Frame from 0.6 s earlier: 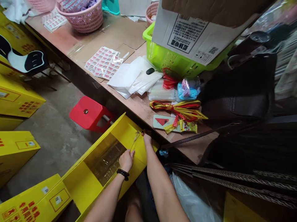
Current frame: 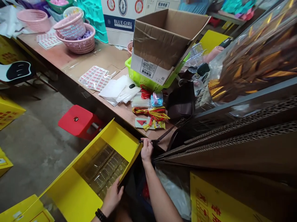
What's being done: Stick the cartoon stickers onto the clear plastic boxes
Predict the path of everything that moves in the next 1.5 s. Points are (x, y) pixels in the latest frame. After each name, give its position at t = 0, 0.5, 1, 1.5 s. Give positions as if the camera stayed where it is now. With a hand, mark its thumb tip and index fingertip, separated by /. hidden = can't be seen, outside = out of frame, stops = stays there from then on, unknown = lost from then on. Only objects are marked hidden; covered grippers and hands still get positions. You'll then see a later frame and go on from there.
yellow cardboard carton: (97, 173) (101, 175) (103, 177) (109, 168)
black scissors: (146, 142) (163, 125) (164, 130) (171, 136)
left hand: (122, 187)/(123, 175) (135, 218)/(132, 186) (137, 198)/(132, 183) (120, 186)/(115, 181)
right hand: (146, 137)/(143, 139) (158, 125)/(164, 119) (159, 119)/(162, 113) (109, 158)/(113, 157)

